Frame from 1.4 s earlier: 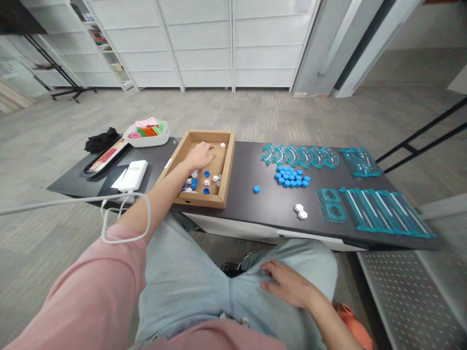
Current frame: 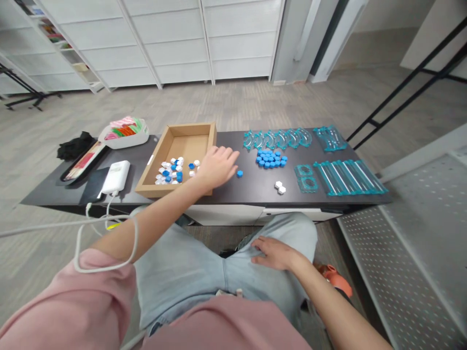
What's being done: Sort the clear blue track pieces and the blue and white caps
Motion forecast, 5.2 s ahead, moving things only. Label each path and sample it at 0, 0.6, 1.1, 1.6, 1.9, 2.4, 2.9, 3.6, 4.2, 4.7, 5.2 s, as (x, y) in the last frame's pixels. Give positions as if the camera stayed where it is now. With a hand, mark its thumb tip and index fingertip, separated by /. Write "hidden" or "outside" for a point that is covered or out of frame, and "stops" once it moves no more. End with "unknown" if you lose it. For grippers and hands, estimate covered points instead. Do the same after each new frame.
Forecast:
blue cap: (239, 173) (201, 157) hidden hidden hidden hidden hidden hidden hidden hidden hidden
handful of blue caps: (263, 157) (263, 157) (263, 157) (263, 157) (268, 161) (263, 163) (261, 168) (174, 160) (186, 166) hidden hidden
left hand: (233, 165)/(234, 159) (210, 155)/(210, 151) (233, 170)/(233, 163) (275, 164)/(272, 153) (277, 168)/(269, 153) (267, 167)/(264, 160) (263, 170)/(260, 168) (176, 152)/(175, 155) (191, 171)/(189, 164) (195, 164)/(195, 157) (193, 163)/(188, 169)

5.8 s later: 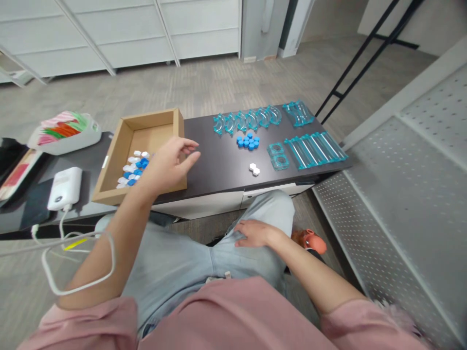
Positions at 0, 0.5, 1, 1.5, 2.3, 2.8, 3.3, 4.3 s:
pair of white caps: (254, 169) (256, 168) (147, 137) hidden hidden hidden hidden hidden
left hand: (201, 155)/(200, 149) (258, 171)/(261, 170) (156, 138)/(146, 127) (142, 165)/(145, 163) (146, 146)/(144, 139) (160, 141)/(157, 142) (158, 142)/(159, 143) (260, 148)/(258, 137)

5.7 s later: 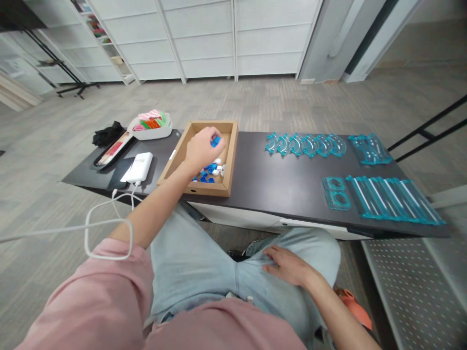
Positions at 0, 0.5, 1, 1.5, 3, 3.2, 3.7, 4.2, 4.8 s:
handful of blue caps: (215, 141) (194, 147) hidden hidden hidden hidden hidden hidden hidden
pair of clear blue square ring pieces: (336, 193) (336, 193) (336, 193) (336, 193) (336, 193) (336, 193) (310, 187) (206, 138) (224, 151)
left hand: (222, 142)/(222, 142) (198, 146)/(199, 148) (207, 151)/(208, 152) (214, 179)/(214, 166) (233, 221)/(239, 221) (260, 270)/(259, 272) (255, 278)/(248, 268) (259, 270)/(254, 259) (256, 271)/(252, 260)
right hand: (266, 268)/(262, 257) (267, 261)/(265, 253) (268, 259)/(266, 251) (265, 261)/(263, 256) (316, 210)/(318, 196) (318, 195)/(333, 181) (306, 189)/(309, 187) (204, 144)/(205, 139) (271, 148)/(273, 139)

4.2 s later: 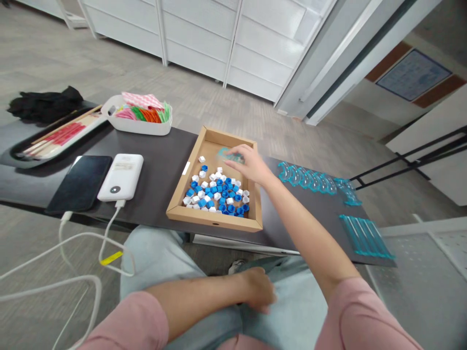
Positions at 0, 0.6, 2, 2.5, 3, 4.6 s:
pair of clear blue square ring pieces: (229, 156) (241, 173) (241, 173) hidden hidden hidden
bunch of clear blue straight tracks: (366, 237) (366, 237) (357, 216) (270, 153) (259, 143) (216, 176)
left hand: (263, 309)/(261, 299) (260, 312)/(256, 299) (305, 258)/(307, 242) (254, 159)/(242, 156) (229, 192)/(216, 183) (209, 174)/(207, 167)
right hand: (226, 162)/(227, 156) (301, 185)/(299, 175) (368, 241)/(355, 221) (303, 173)/(276, 163) (263, 160)/(259, 149) (254, 158)/(257, 141)

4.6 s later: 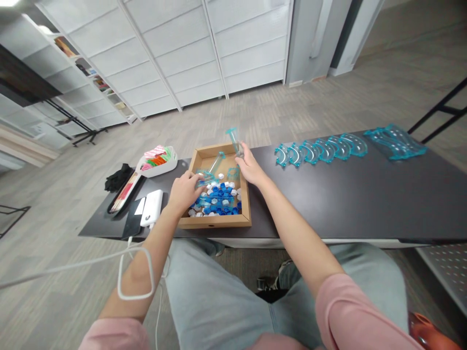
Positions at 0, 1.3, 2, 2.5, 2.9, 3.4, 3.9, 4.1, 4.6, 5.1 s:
pair of clear blue curved tracks: (289, 155) (282, 157) (272, 172) (271, 177) (277, 165) (230, 165) (227, 156) (229, 160) (222, 166) (226, 162)
left hand: (203, 186)/(203, 180) (267, 272)/(272, 273) (288, 280)/(284, 277) (288, 273)/(290, 275) (289, 274)/(292, 276) (291, 277)/(292, 277) stops
right hand: (236, 157)/(235, 140) (275, 170)/(279, 161) (275, 185)/(274, 184) (274, 187)/(274, 188) (281, 178)/(282, 179) (231, 173)/(231, 169) (227, 159)/(227, 157) (228, 166)/(233, 164) (213, 165)/(226, 171) (216, 151)/(220, 155)

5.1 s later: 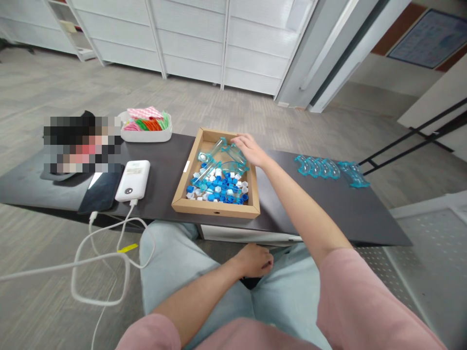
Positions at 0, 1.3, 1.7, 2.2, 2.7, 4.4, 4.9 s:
pair of clear blue curved tracks: (306, 165) (246, 143) (216, 143) (217, 144) (210, 148) (212, 152) (212, 152)
pair of clear blue curved tracks: (328, 169) (328, 169) (328, 169) (328, 169) (328, 169) (305, 163) (234, 164)
right hand: (232, 139)/(228, 144) (256, 150)/(252, 147) (221, 148)/(217, 134) (215, 154)/(216, 152) (212, 153)/(213, 143) (306, 166)/(299, 170) (226, 169)/(227, 169)

